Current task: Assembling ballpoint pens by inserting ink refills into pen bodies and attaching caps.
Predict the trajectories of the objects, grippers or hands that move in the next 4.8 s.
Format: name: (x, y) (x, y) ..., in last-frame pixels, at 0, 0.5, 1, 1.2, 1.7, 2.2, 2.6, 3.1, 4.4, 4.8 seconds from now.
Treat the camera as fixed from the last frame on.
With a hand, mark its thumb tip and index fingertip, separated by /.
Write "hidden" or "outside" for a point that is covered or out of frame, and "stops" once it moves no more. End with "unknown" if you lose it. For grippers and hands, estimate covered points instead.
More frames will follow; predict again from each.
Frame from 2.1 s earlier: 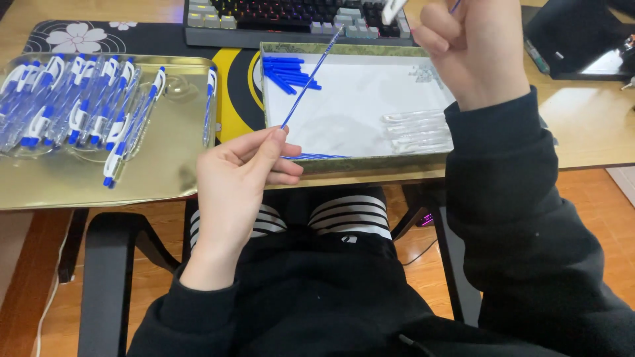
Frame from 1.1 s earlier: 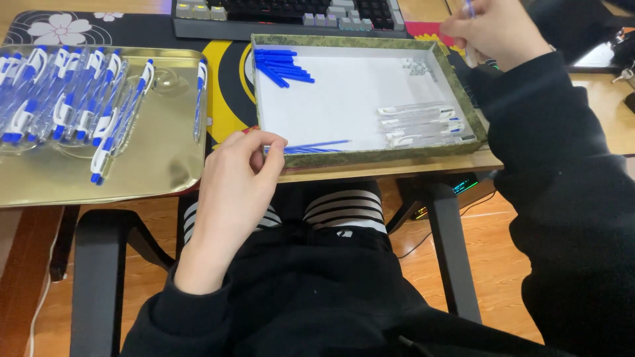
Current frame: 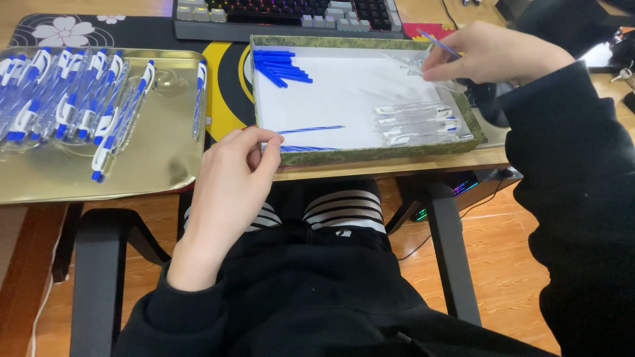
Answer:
blue ink refill: (440, 45) (427, 93) (434, 99) (433, 100) (433, 91) (428, 85) (416, 98) (447, 53) (378, 152) (374, 164)
clear pen barrel with white clip: (425, 71) (422, 126) (421, 126) (419, 126) (418, 124) hidden hidden hidden hidden hidden
clear pen with white clip: (141, 92) (141, 92) (141, 92) (141, 92) (141, 92) (137, 99) (139, 96) (365, 95) (309, 165) (320, 163)
left hand: (277, 142)/(284, 147) (274, 144)/(282, 143) (219, 124)/(239, 125) (163, 112)/(180, 110) (141, 135)/(136, 128) (121, 133)/(103, 119) (134, 131)/(122, 133) (296, 140)/(299, 134) (309, 138)/(314, 123) (309, 131)/(309, 112)
right hand: (425, 75)/(427, 75) (424, 130)/(425, 125) (428, 134)/(426, 132) (428, 135)/(426, 135) (427, 125)/(425, 123) (417, 111)/(414, 112) (410, 121)/(402, 122) (421, 68)/(393, 58) (341, 144)/(322, 136) (347, 145)/(321, 135)

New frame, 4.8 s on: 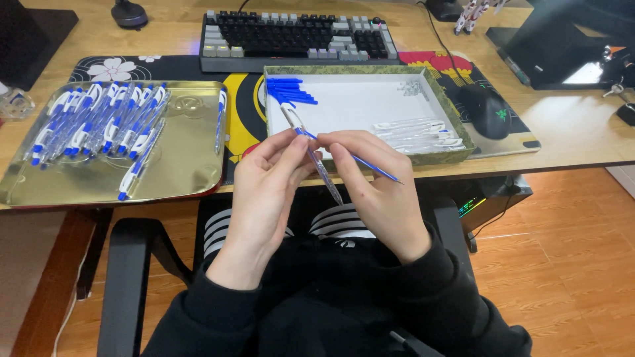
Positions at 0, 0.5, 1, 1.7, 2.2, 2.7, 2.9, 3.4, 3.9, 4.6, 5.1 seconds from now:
blue ink refill: (359, 160) (369, 142) (377, 122) (326, 54) (316, 65) (312, 74) (307, 74) (304, 75) (306, 75) (318, 46) (329, 59)
clear pen with white clip: (312, 154) (316, 149) (331, 180) (333, 190) (328, 189) (331, 194) (332, 195) (333, 194) (335, 192) (303, 167) (277, 96)
blue pen plunger: hidden hidden (352, 134) (314, 85) (321, 81) (311, 87) (305, 88) (301, 90) stops
left hand: (306, 137)/(308, 124) (320, 155)/(314, 133) (346, 177)/(338, 156) (342, 185)/(348, 176) (339, 187)/(345, 173) (342, 190)/(351, 185) (342, 192)/(352, 186) (345, 193)/(355, 187) (348, 189)/(358, 188) (302, 152)/(302, 122) (227, 118)/(231, 105)
right hand: (336, 145)/(315, 137) (356, 131)/(329, 141) (355, 137)/(338, 138) (323, 81)/(321, 84) (338, 72)/(341, 80) (321, 91)/(324, 97) (315, 92)/(318, 100) (302, 89)/(311, 89) (309, 82)/(316, 98) (311, 55)/(312, 88) (305, 91)/(296, 86)

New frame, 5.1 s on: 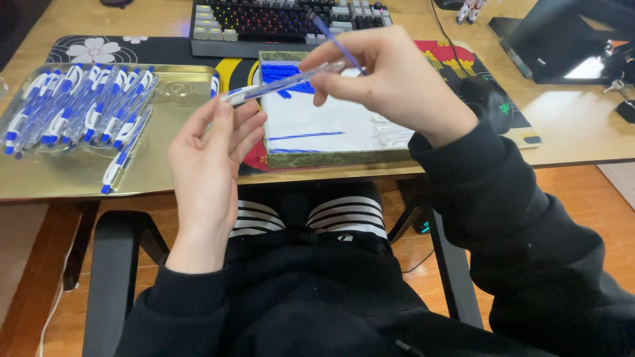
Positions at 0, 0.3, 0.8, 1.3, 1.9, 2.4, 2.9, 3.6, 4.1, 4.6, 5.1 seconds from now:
blue ink refill: (337, 44) (346, 20) (407, 17) (388, 8) (424, 44) (423, 51) (410, 54) (427, 32) (430, 74) (431, 102) (496, 28)
clear pen with white clip: (283, 83) (300, 63) (396, 37) (384, 52) (436, 63) (424, 57) (420, 60) (438, 33) (423, 114) (418, 126) (418, 129)
blue ink refill: hidden hidden (296, 68) (307, 83) (308, 150) (325, 153) (325, 153) (325, 153) hidden hidden hidden
left hand: (224, 106)/(228, 92) (277, 125)/(287, 121) (272, 121)/(281, 124) (272, 127)/(281, 125) (274, 149)/(279, 150) (330, 164)/(315, 141) (322, 165)/(309, 157) (317, 165)/(311, 154) (320, 172)/(316, 144) (322, 173)/(318, 145) (252, 130)/(249, 113)
right hand: (311, 78)/(300, 72) (310, 33)/(304, 42) outside/(394, 6) (351, 8)/(344, 15) (423, 54)/(431, 68) (421, 63)/(430, 56) (415, 65)/(424, 62) (422, 40)/(432, 46) (420, 105)/(423, 102) (426, 130)/(427, 132) (478, 22)/(471, 36)

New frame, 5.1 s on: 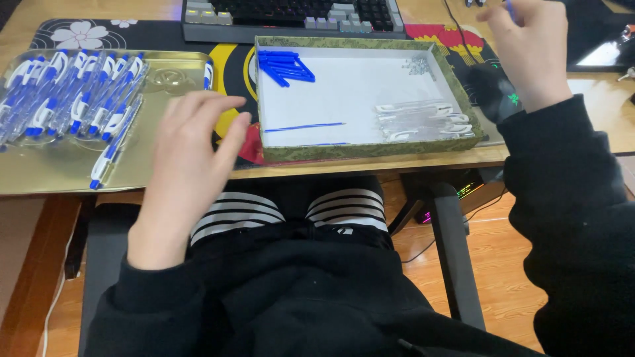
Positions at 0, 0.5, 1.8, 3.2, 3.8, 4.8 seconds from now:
blue ink refill: (510, 10) (527, 49) (476, 90) (365, 116) (400, 128) (382, 132)
clear pen with white clip: (116, 142) (116, 142) (144, 137) (363, 179) (318, 151) (335, 149)
clear pen with white clip: hidden hidden (145, 113) (129, 126) stops
left hand: (244, 120)/(241, 102) (186, 123)/(183, 139) (148, 129)/(141, 134) (349, 173)/(352, 167) (322, 134)/(323, 124) (341, 151)/(327, 125)
right hand: (490, 3)/(482, 19) (509, 44)/(469, 59) (463, 80)/(425, 100) (361, 125)/(343, 132) (371, 112)/(350, 111) (351, 125)/(338, 142)

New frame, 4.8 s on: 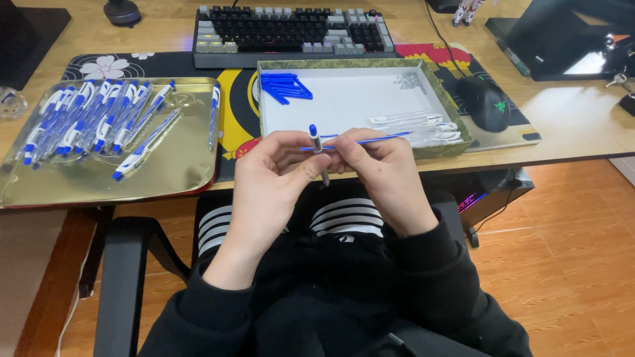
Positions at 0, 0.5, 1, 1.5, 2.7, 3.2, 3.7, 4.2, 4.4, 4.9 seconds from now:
blue ink refill: (365, 141) (363, 120) (405, 73) (306, 19) (298, 36) (340, 122) (408, 110) (411, 10) (437, 16) (362, 41)
clear pen with white clip: (319, 155) (326, 174) (328, 188) (320, 176) (313, 174) (304, 173) (333, 127) (360, 38) (393, 8) (352, 64)
blue pen plunger: hidden hidden (357, 111) (292, 53) (277, 81) stops
blue ink refill: hidden hidden hidden hidden hidden hidden hidden (314, 118) (322, 100) (302, 97)
left hand: (329, 158)/(317, 137) (338, 170)/(332, 155) (333, 183)/(340, 173) (323, 176)/(331, 166) (316, 172)/(322, 154) (300, 153)/(298, 126) (286, 133)/(289, 130) (295, 149)/(303, 147) (290, 146)/(299, 147) (279, 139)/(287, 139)
right hand: (337, 136)/(327, 151) (339, 132)/(327, 130) (371, 82)/(359, 87) (303, 48)/(306, 50) (303, 54)/(303, 65) (318, 131)/(308, 137) (362, 129)/(350, 119) (369, 24)/(354, 25) outside (325, 53)/(316, 62)

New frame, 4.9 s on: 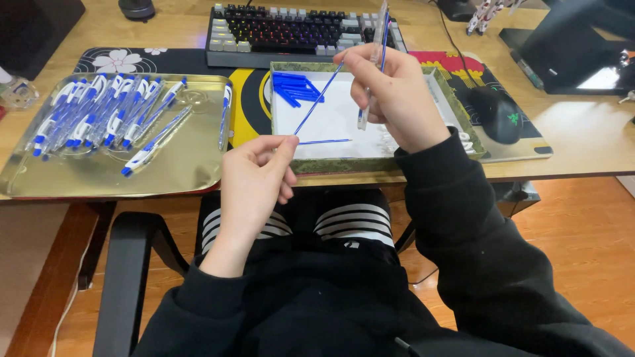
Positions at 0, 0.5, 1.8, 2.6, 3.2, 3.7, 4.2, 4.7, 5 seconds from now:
blue ink refill: (385, 45) (435, 42) (425, 63) (450, 76) (457, 45) (446, 105) (440, 121) stops
clear pen with white clip: (373, 67) (444, 55) (433, 71) (443, 85) (442, 68) (442, 128) (429, 150) stops
blue ink refill: (319, 99) (315, 147) (336, 158) stops
left hand: (294, 141)/(301, 140) (286, 144)/(287, 144) (326, 170)/(314, 164) (325, 171)/(317, 160) (324, 171)/(318, 159) (323, 172)/(317, 159) (325, 172)/(318, 159) (324, 172)/(320, 159) (315, 153)/(309, 133)
right hand: (347, 56)/(336, 64) (425, 55)/(432, 83) (424, 79)/(440, 84) (440, 90)/(445, 88) (441, 70)/(442, 50) (438, 132)/(439, 132) (437, 148)/(434, 147) (438, 153)/(442, 153) (438, 145)/(443, 149)

